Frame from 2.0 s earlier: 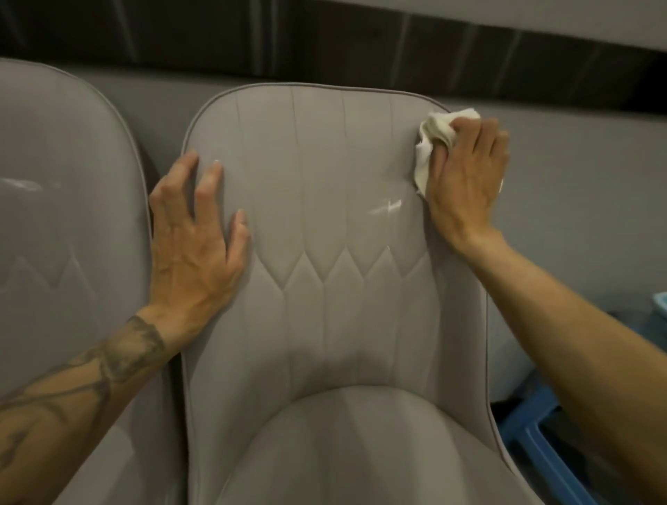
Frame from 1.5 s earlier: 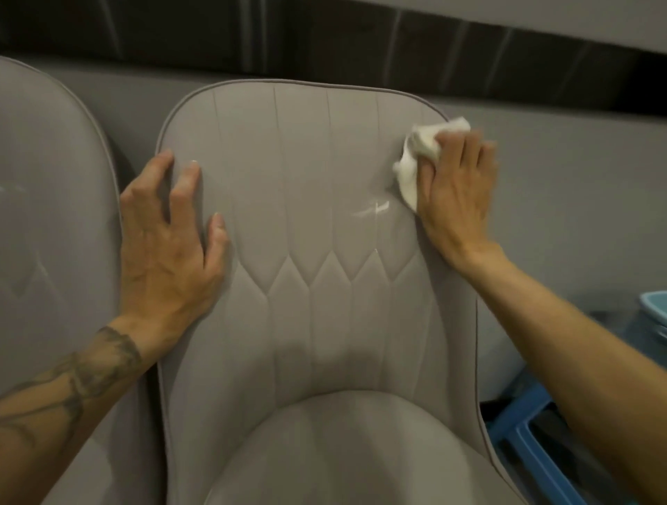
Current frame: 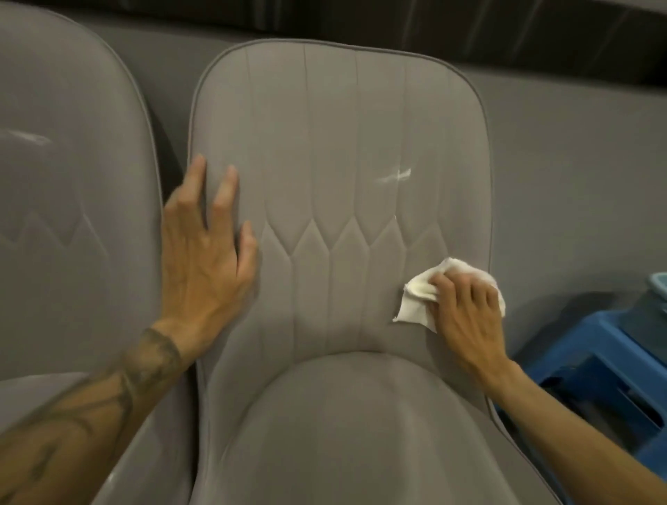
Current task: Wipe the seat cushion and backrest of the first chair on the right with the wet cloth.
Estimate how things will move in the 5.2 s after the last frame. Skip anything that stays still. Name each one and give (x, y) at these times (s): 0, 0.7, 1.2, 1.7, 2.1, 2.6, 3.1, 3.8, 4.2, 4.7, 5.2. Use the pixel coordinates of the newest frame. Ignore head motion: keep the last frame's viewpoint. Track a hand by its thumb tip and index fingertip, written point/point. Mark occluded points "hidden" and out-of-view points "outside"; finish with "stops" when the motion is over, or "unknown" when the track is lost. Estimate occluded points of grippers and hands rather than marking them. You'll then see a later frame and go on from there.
white cleaning cloth: (443, 292) (441, 281) (426, 307) (419, 206) (398, 164) (390, 172) (378, 195) (397, 158) (370, 293) (368, 318) (369, 261)
left hand: (243, 224)/(222, 170) (243, 283)/(223, 236) stops
right hand: (440, 294)/(442, 277) (438, 290)/(438, 271) (421, 314)/(416, 291) (411, 204)/(420, 188) (392, 158)/(405, 145) (386, 171)/(396, 153) (374, 192)/(381, 176) (390, 154)/(402, 141) (369, 295)/(360, 279) (367, 321)/(354, 310) (360, 266)/(354, 249)

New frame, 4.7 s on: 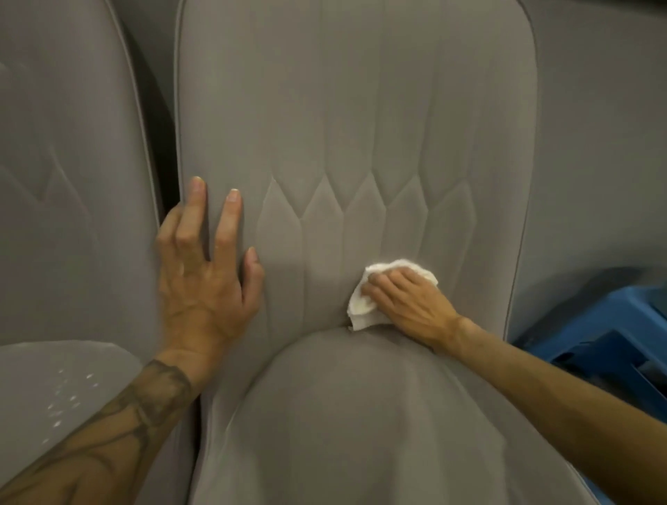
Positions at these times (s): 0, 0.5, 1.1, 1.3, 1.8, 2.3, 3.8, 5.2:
white cleaning cloth: (381, 289) (386, 226) (377, 58) (348, 153) (343, 144) (346, 196) (281, 70) (297, 268)
right hand: (381, 292)/(366, 280) (376, 231)/(369, 212) (383, 44)/(402, 29) (342, 149)/(346, 132) (331, 142)/(338, 121) (334, 199)/(337, 178) (282, 59)/(293, 47) (286, 270)/(282, 259)

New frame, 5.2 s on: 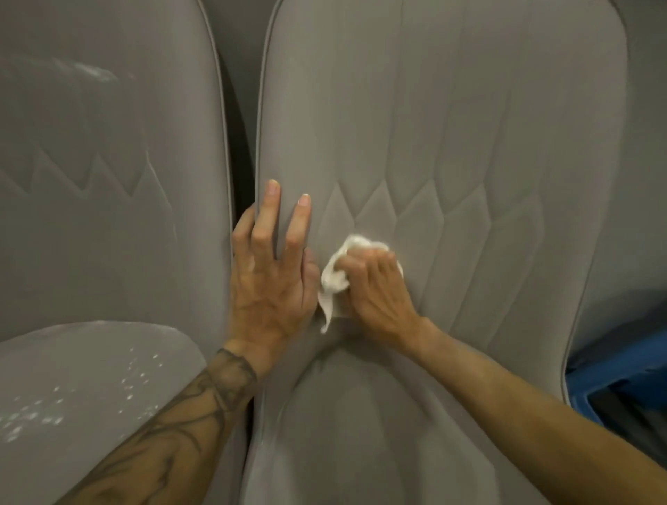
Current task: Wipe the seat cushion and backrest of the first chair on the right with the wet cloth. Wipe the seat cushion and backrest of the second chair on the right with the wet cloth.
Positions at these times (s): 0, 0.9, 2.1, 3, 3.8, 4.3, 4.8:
white cleaning cloth: (351, 271) (295, 150) (266, 154) (260, 236) (265, 453) (276, 502) outside
left hand: (299, 246)/(294, 196) (218, 184)/(201, 126) (225, 187)/(197, 129) (229, 190)/(202, 130) (208, 394)/(215, 361) (208, 498)/(208, 460) (200, 477)/(203, 463)
right hand: (340, 271)/(337, 261) (299, 137)/(309, 121) (261, 153)/(266, 129) (273, 225)/(277, 213) (261, 436)/(276, 422) (273, 490)/(281, 471) outside

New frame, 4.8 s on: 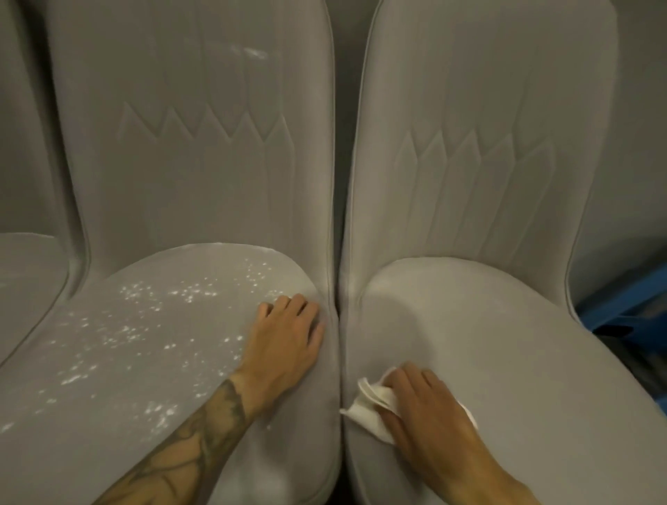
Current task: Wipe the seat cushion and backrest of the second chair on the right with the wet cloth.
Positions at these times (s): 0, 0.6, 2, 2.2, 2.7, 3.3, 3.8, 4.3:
white cleaning cloth: (384, 408) (310, 330) (274, 274) (222, 291) (230, 283) (248, 259) (248, 274) (223, 308)
left hand: (319, 319)/(315, 318) (166, 322)/(178, 314) (89, 301)/(108, 295) (87, 299)/(107, 293) (84, 302)/(104, 295) stops
right hand: (381, 410)/(386, 405) (304, 321)/(317, 316) (277, 269)/(289, 273) (226, 287)/(238, 291) (230, 280)/(244, 282) (252, 254)/(265, 253) (249, 270)/(262, 273) (225, 309)/(239, 309)

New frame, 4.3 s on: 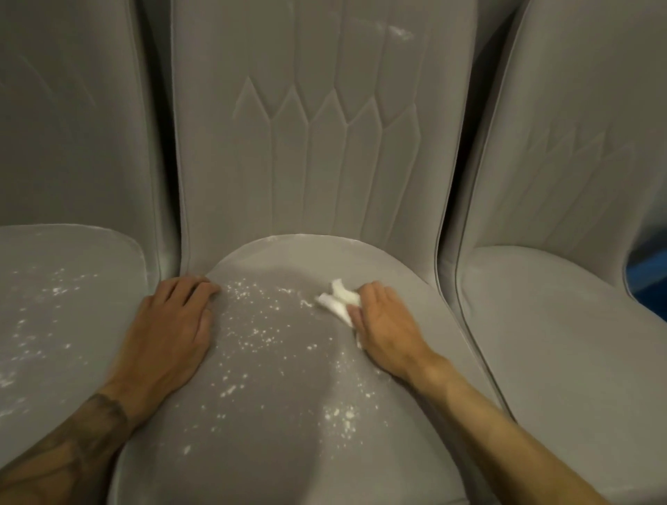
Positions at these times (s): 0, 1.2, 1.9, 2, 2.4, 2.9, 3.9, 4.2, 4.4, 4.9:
white cleaning cloth: (345, 304) (400, 319) (365, 313) (375, 294) (413, 313) (397, 355) (308, 391) (349, 315) (348, 304) (335, 265)
left hand: (204, 309)/(211, 296) (206, 306)/(211, 297) (205, 307)/(210, 297) (206, 306)/(210, 297) (205, 306)/(210, 295) (207, 305)/(210, 296) (205, 308)/(210, 298) (202, 309)/(207, 299) (204, 309)/(208, 300) (176, 337)/(175, 317)
right hand: (353, 305)/(359, 304) (408, 323)/(411, 324) (372, 313)/(380, 309) (388, 292)/(395, 289) (425, 313)/(432, 315) (409, 360)/(408, 366) (320, 389)/(331, 391) (357, 316)/(364, 316) (360, 308)/(368, 306) (344, 266)/(352, 264)

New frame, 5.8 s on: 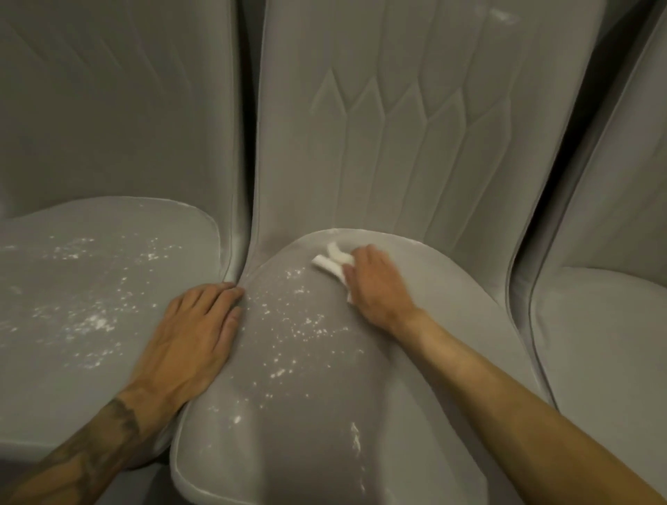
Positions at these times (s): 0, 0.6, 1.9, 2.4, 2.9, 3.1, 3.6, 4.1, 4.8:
white cleaning cloth: (339, 266) (299, 252) (249, 302) (259, 304) (308, 297) (285, 320) (309, 335) (324, 340) (301, 406)
left hand: (234, 312)/(238, 296) (231, 310)/(237, 296) (218, 310)/(227, 302) (215, 311)/(225, 305) (217, 312)/(223, 308) (217, 315)/(223, 308) (218, 316)/(223, 306) (219, 315)/(222, 306) (215, 320)/(221, 309)
right hand: (351, 285)/(356, 273) (306, 255)/(313, 244) (249, 300)/(257, 294) (261, 297)/(270, 292) (315, 292)/(322, 286) (294, 316)/(302, 310) (319, 331)/(326, 324) (337, 336)/(344, 334) (317, 406)/(323, 412)

